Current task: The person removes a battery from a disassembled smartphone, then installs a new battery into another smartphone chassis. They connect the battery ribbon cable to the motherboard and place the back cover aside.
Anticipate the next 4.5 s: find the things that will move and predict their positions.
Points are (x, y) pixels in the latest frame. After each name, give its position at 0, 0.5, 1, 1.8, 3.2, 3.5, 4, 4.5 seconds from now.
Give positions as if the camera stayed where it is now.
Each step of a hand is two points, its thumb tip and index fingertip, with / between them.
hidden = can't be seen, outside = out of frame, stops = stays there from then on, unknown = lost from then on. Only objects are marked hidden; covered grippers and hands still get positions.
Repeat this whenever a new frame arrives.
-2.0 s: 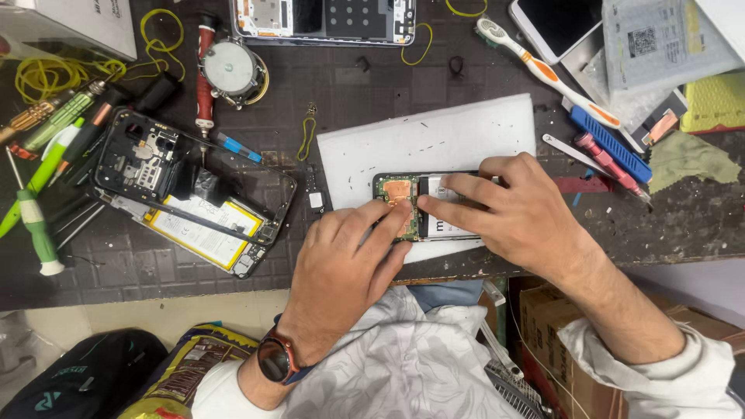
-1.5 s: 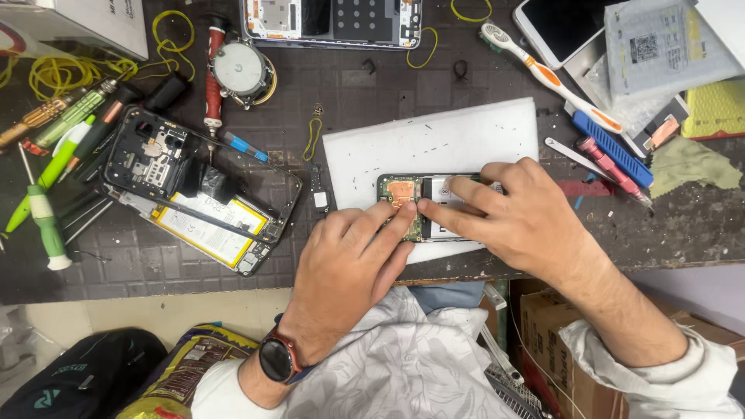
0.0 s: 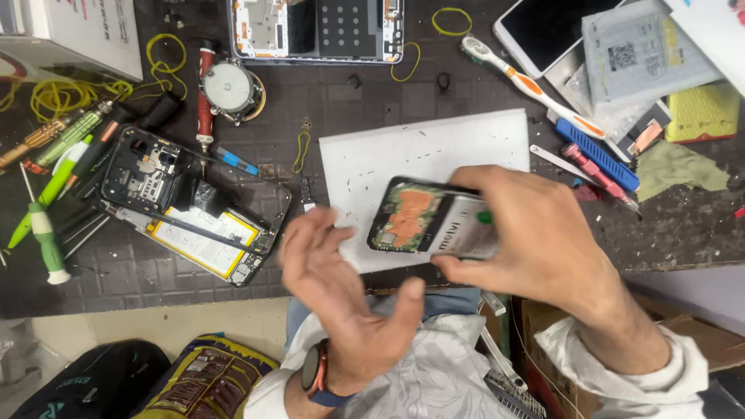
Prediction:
open smartphone with white Motvi battery: (442, 221) (458, 247) (479, 266) (485, 272) (437, 241) (430, 235) (443, 203) (437, 207)
left hand: (413, 280)/(298, 226) (434, 266)/(445, 231) (470, 297)/(466, 251) (474, 299)/(476, 249) (417, 247)/(420, 212) (420, 230)/(416, 199) (371, 273)/(314, 242) (381, 252)/(343, 222)
right hand: (445, 260)/(461, 182) (455, 285)/(514, 210) (503, 274)/(531, 236) (504, 275)/(540, 244) (479, 271)/(488, 242) (474, 260)/(480, 230) (475, 195)/(463, 169) (458, 199)/(451, 172)

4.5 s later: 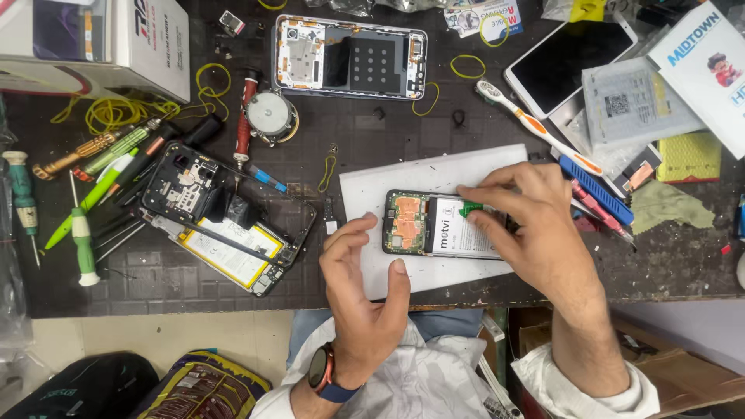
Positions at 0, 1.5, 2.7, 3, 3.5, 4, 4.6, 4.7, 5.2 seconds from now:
lavender phone midframe: (350, 58) (593, 60) (664, 137) stops
lavender phone back cover with grey inside: hidden (342, 62) (342, 62) (342, 62) (344, 64) (427, 19) (479, 17) (488, 14) (423, 80)
left hand: (396, 265)/(364, 235) (387, 271)/(365, 250) (361, 285)/(352, 290) (376, 293)/(370, 299) (379, 291)/(374, 298) (381, 292)/(377, 300) (382, 292)/(378, 299) (382, 290)/(378, 299) (377, 300)/(374, 310)
right hand: (469, 219)/(463, 194) (694, 127)/(677, 131) (670, 229)/(679, 227) (605, 167)/(625, 156) (387, 116)/(384, 21) (482, 40)/(491, 1) (564, 46)/(564, 35) (546, 52)/(544, 42) (468, 125)/(459, 78)

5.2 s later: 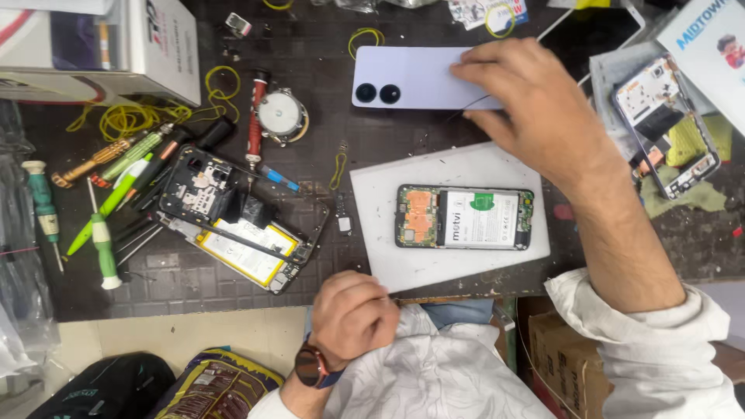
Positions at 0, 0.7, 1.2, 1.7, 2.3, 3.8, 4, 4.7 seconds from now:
lavender phone midframe: (666, 127) (666, 127) (666, 127) (736, 126) (727, 130) stops
lavender phone back cover with grey inside: (426, 78) (377, 71) stops
white smartphone with black screen: (588, 37) (588, 37) (588, 37) (588, 37) (586, 70) hidden hidden (647, 73)
orange and white toothbrush: (533, 117) (533, 117) (533, 117) (581, 127) (584, 145) stops
pink screwdriver: (594, 189) (594, 189) (623, 188) (692, 162) (682, 194) stops
grey plastic pouch with QR code: (617, 81) (617, 81) (617, 81) (642, 77) (654, 77) stops
white Midtown display box: (710, 56) (710, 56) (710, 56) outside (722, 29) stops
left hand: (388, 294)/(386, 304) (350, 281)/(345, 293) (348, 276)/(351, 286) (348, 274)/(353, 283) (352, 277)/(356, 284) (609, 317)/(609, 248) (620, 314)/(616, 236) (624, 310)/(639, 226)
right hand: (472, 119)/(462, 74) (576, 189)/(624, 140) (619, 199)/(642, 197) (681, 189)/(697, 186) (571, 118)/(568, 68) (691, 42)/(683, 48) (739, 67)/(729, 68) (639, 94)/(634, 84)

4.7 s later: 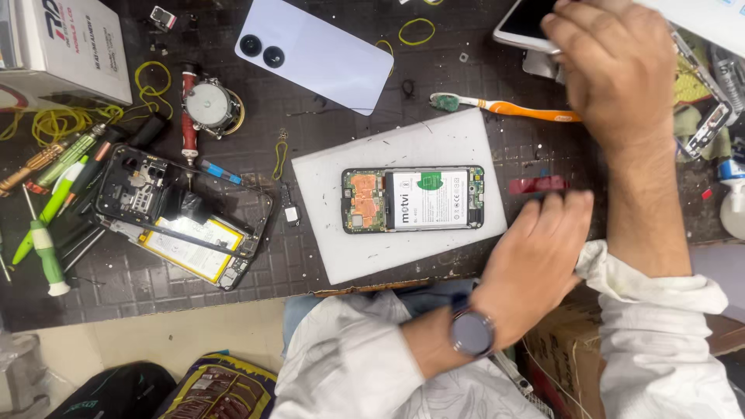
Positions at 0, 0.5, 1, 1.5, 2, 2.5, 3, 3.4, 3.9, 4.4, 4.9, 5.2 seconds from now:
lavender phone back cover with grey inside: (314, 55) (314, 55) (314, 55) (314, 55) (314, 55) (314, 55) (306, 46) (342, 39) outside (359, 29) (326, 46) (326, 46)
white smartphone with black screen: (547, 23) outside outside outside outside outside stops
disassembled black phone with yellow-edged battery: (183, 216) (183, 216) (166, 214) (141, 202) stops
left hand: (577, 277)/(581, 189) (295, 272)/(260, 257) (233, 260)/(189, 252) (207, 261)/(182, 277) (191, 251)/(168, 262) (157, 292)/(151, 284) (158, 303)/(144, 289) (158, 303)/(144, 291) (161, 303)/(147, 290) (163, 305)/(150, 292) (162, 301)/(148, 287) (162, 298)/(151, 288)
right hand: (568, 50)/(561, 40) (531, 71)/(529, 41) (531, 69)/(530, 44) (536, 72)/(533, 48) (538, 80)/(540, 49) (409, 100)/(411, 63) (346, 107)/(346, 21) (372, 47)/(375, 22) outside (415, 33)/(421, 25) (481, 38)/(474, 18) (533, 129)/(542, 102)

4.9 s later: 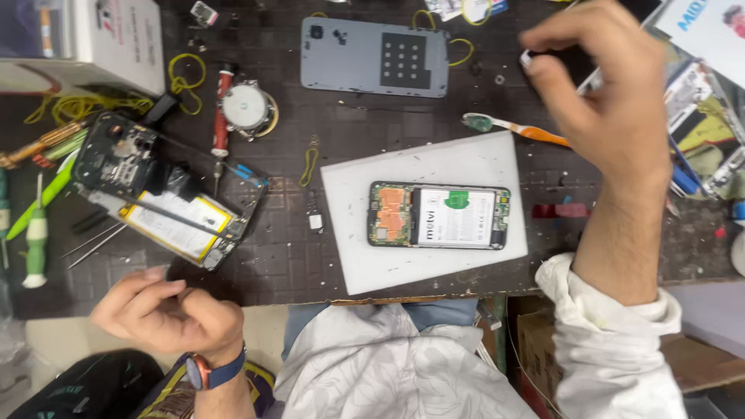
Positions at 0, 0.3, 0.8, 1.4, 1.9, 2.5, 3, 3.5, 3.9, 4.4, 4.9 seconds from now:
white smartphone with black screen: (613, 37) (613, 37) (613, 37) (613, 37) (613, 37) (613, 37) (603, 22) (618, 13) (592, 23) (576, 27) (584, 18)
orange and white toothbrush: (530, 132) (530, 132) (530, 132) (530, 132) (530, 132) (554, 92) (565, 86) (624, 40) (592, 69) (581, 71) (587, 69)
white Midtown display box: (704, 29) (704, 29) (704, 29) (704, 29) (704, 29) (704, 29) (704, 29) (704, 29) (704, 29) outside outside
left hand: (184, 297)/(174, 283) (187, 295)/(178, 284) (187, 292)/(179, 281) (188, 294)/(181, 282) (187, 290)/(186, 282) (189, 284)/(194, 277) (190, 287)/(194, 282) (194, 286)/(200, 281) stops
right hand: (543, 72)/(540, 52) (580, 165)/(593, 140) (494, 261)/(518, 200) (490, 260)/(515, 197) (545, 207)/(580, 160) (590, 112)/(598, 89) (584, 107)/(595, 70) (666, 92)/(662, 43) (617, 93)/(642, 38) (606, 102)/(628, 59) (671, 80)/(681, 64)

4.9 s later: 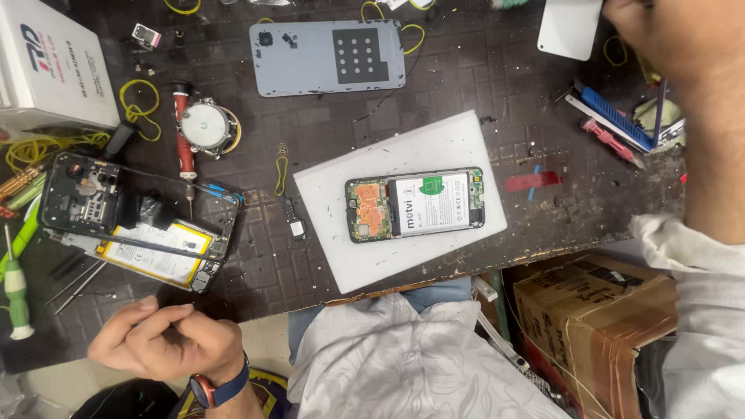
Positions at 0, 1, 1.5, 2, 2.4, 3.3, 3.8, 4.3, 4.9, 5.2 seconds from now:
lavender phone back cover with grey inside: (327, 57) (327, 57) (350, 33) (526, 37) (539, 42) (506, 61) (503, 66) (415, 37) (379, 76) (379, 76)
round metal speaker magnet: (209, 127) (209, 127) (209, 127) (209, 127) (209, 127) (270, 188) (277, 171) (316, 187) (369, 215) (376, 217)
left hand: (176, 313)/(182, 308) (179, 312)/(190, 305) (177, 314)/(189, 305) (178, 296)/(162, 293) (246, 159)/(156, 105) (283, 204)/(237, 195) (304, 196)/(262, 164) (349, 214)/(290, 177) (385, 235)/(336, 198) (387, 247)/(347, 201)
right hand: (623, 35)/(629, 18) (475, 67)/outside (405, 62)/(414, 21) (566, 88)/(583, 90) (562, 93)/(582, 101) (546, 95)/(566, 100) (538, 91)/(558, 81) (551, 94)/(562, 60) (429, 233)/(430, 215) (397, 245)/(400, 224)

